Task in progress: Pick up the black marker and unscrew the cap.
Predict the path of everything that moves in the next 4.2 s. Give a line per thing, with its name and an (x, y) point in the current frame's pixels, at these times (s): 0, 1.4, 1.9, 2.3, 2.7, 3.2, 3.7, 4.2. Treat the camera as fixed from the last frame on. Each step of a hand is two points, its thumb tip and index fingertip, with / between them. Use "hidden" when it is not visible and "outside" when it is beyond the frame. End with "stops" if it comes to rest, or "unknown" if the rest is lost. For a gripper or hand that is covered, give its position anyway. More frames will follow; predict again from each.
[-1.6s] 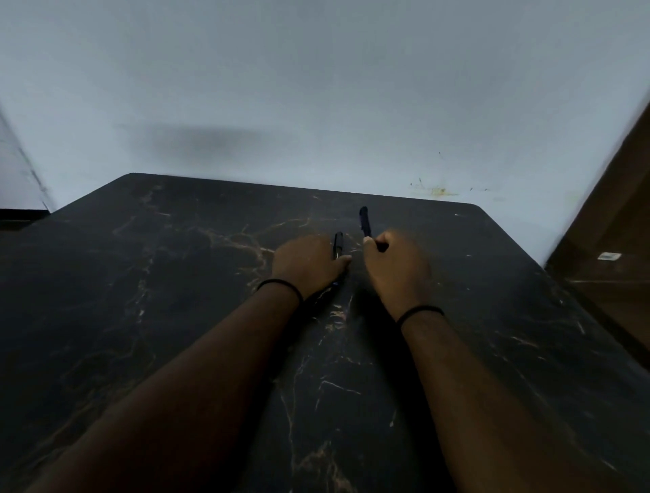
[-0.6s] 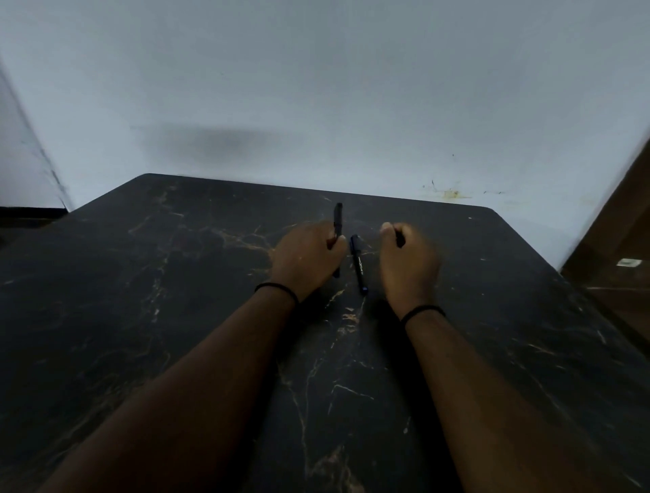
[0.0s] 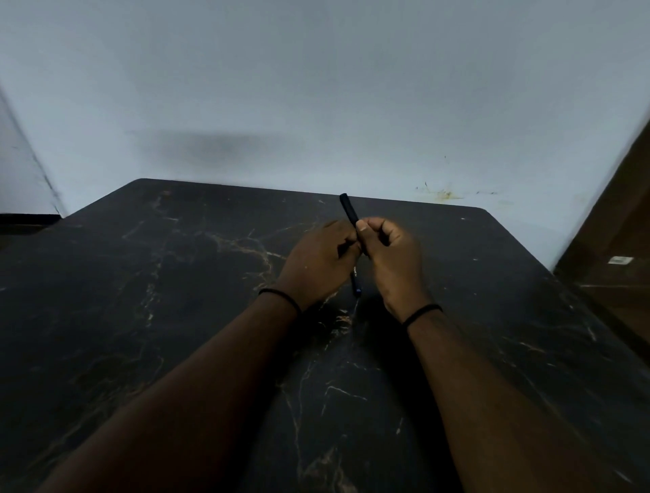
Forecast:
black ballpoint pen barrel: (359, 230) (354, 246) (363, 232) (342, 244) (341, 258) (335, 244) (343, 244) (344, 246)
black pen cap: (347, 205) (298, 249) (305, 277) stops
black pen grip with blue tip: hidden (339, 232) (350, 209) (331, 216) (326, 229) (321, 219) (321, 224) (322, 224)
left hand: (355, 244)/(352, 251) (294, 224)/(292, 256) (298, 232)/(280, 236) (319, 211)/(336, 212) (324, 216)/(346, 221) (322, 208)/(338, 217) stops
right hand: (359, 224)/(353, 224) (342, 239)/(351, 251) (357, 230)/(357, 231) (346, 238)/(329, 249) (334, 244)/(321, 261) (335, 238)/(319, 250) (340, 236)/(330, 259) (340, 241)/(335, 257)

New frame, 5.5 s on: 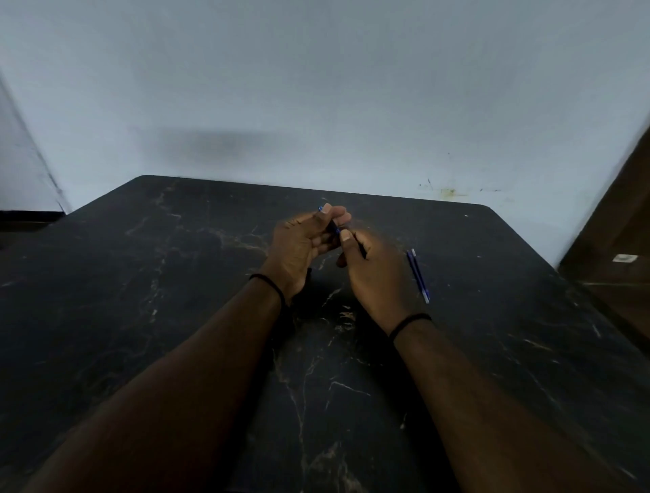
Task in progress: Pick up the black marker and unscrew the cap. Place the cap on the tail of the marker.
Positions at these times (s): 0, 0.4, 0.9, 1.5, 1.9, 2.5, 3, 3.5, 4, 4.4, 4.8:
black ballpoint pen barrel: (352, 242) (351, 251) (328, 242) (372, 243) (366, 240) (345, 220) (347, 221) (348, 221) (347, 221) (348, 222) (334, 217)
black pen grip with blue tip: (329, 221) (319, 218) (338, 231) (363, 247) (358, 243) (338, 225) (340, 225) (341, 226) (341, 226) (341, 226) (327, 223)
blue ink refill: hidden (333, 236) (369, 211) (403, 190) (439, 187) (407, 246) (402, 275) (402, 275) (402, 275) (402, 275) hidden
blue ink refill: (420, 274) (420, 274) (420, 274) (420, 274) (420, 274) (420, 274) (420, 274) (419, 272) (427, 270) (440, 207) (386, 215)
left hand: (327, 209)/(342, 214) (318, 205)/(335, 210) (337, 212)/(347, 224) (370, 251)/(371, 259) (364, 247)/(365, 253) (346, 227)/(347, 233) (347, 228)/(347, 234) (347, 228)/(347, 235) (348, 228)/(348, 233) (347, 229)/(349, 234) (334, 226)/(334, 234)
right hand: (347, 231)/(340, 247) (338, 242)/(342, 253) (370, 217)/(371, 225) (401, 199)/(401, 204) (441, 187)/(440, 181) (409, 248)/(415, 269) (439, 239)/(437, 254) (419, 260)/(419, 276) (429, 257)/(437, 260) (448, 210)/(451, 217) (389, 223)/(382, 200)

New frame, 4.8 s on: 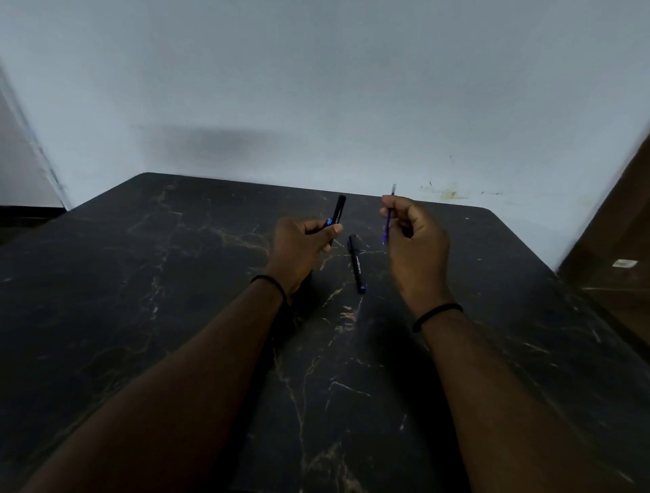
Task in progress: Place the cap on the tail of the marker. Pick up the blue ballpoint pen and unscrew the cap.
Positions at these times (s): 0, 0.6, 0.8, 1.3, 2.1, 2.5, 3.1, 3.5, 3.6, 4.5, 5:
black ballpoint pen barrel: (336, 218) (343, 229) (346, 230) (349, 226) (359, 247) (359, 248) (358, 245) (359, 244) (360, 244) (355, 242) (352, 244)
black pen grip with blue tip: (329, 223) hidden hidden hidden (304, 218) (307, 217) (330, 222) stops
blue ink refill: (389, 215) (414, 199) (415, 198) (374, 205) (333, 235) (333, 236) hidden hidden hidden hidden hidden
left hand: (335, 226)/(336, 234) (348, 235)/(348, 230) (349, 236)/(349, 227) (354, 233)/(356, 234) (295, 202)/(307, 211) (300, 202)/(311, 212) (330, 211)/(331, 222) stops
right hand: (391, 224)/(384, 201) (407, 198)/(396, 201) (408, 198)/(396, 207) (365, 214)/(367, 209) (342, 238)/(341, 235) (345, 241)/(341, 241) (348, 247)/(355, 241) (346, 246)/(350, 244) (350, 246)/(352, 243) (346, 234)/(350, 252) (338, 242)/(352, 236)

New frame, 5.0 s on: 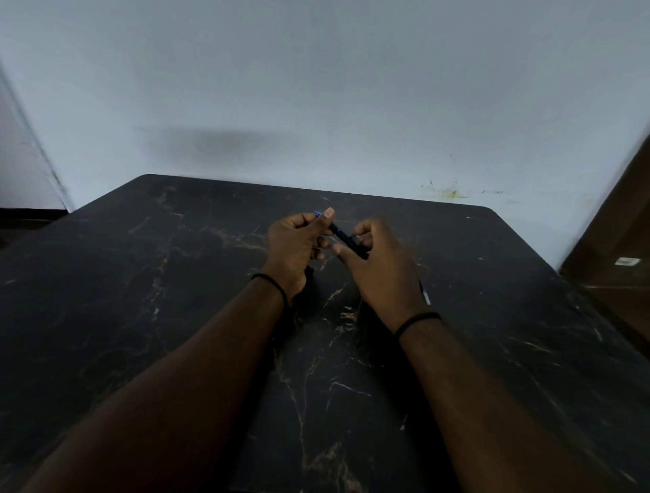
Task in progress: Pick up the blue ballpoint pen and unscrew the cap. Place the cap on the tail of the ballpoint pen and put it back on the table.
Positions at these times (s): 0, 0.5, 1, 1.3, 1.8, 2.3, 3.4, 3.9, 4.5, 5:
black ballpoint pen barrel: (352, 244) (352, 245) (352, 246) (352, 242) (352, 247) (346, 245) (344, 244) (344, 244) (343, 253) (329, 256)
black pen cap: (309, 272) (309, 272) (309, 272) (309, 272) (309, 272) (309, 272) (295, 222) (314, 226) (316, 236) (311, 240)
left hand: (330, 214)/(330, 225) (330, 215)/(330, 225) (328, 215)/(329, 224) (327, 215)/(328, 225) (331, 214)/(333, 223) (325, 208)/(334, 221) (284, 215)/(295, 224) (306, 217)/(314, 226) (310, 217)/(320, 232) (298, 217)/(312, 237)
right hand: (338, 242)/(352, 236) (340, 247)/(352, 242) (343, 249)/(356, 247) (343, 240)/(348, 248) (344, 250)/(352, 250) (337, 245)/(338, 262) (344, 245)/(345, 250) (344, 246)/(341, 245) (336, 253)/(339, 253) (321, 252)/(329, 254)

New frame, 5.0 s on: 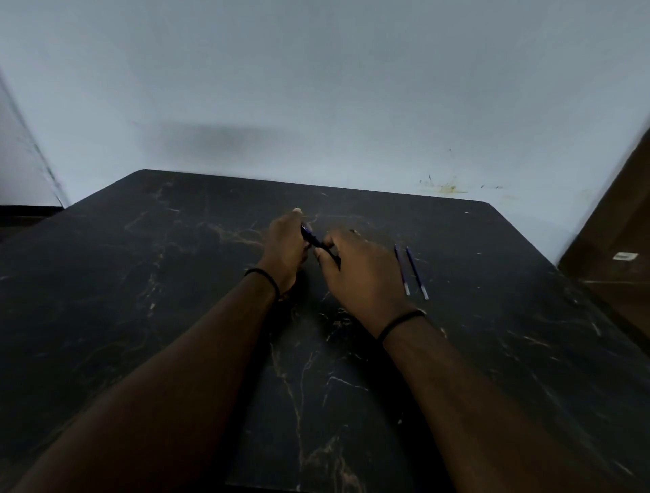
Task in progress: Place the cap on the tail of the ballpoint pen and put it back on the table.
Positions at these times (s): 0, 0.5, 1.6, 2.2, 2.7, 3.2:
black ballpoint pen barrel: (327, 250) (326, 249) (330, 250) (379, 233) (363, 254) (364, 253)
black pen cap: (308, 234) (307, 234) (307, 225) (372, 214) (360, 241) (361, 239)
left hand: (296, 211)/(310, 231) (296, 215)/(309, 230) (299, 202)/(315, 222) (310, 203)/(319, 225) (317, 206)/(321, 228) (318, 207)/(322, 229)
right hand: (318, 246)/(327, 248) (323, 240)/(324, 260) (331, 234)/(316, 251) (380, 229)/(381, 249) (368, 246)/(377, 258) (368, 249)/(375, 262)

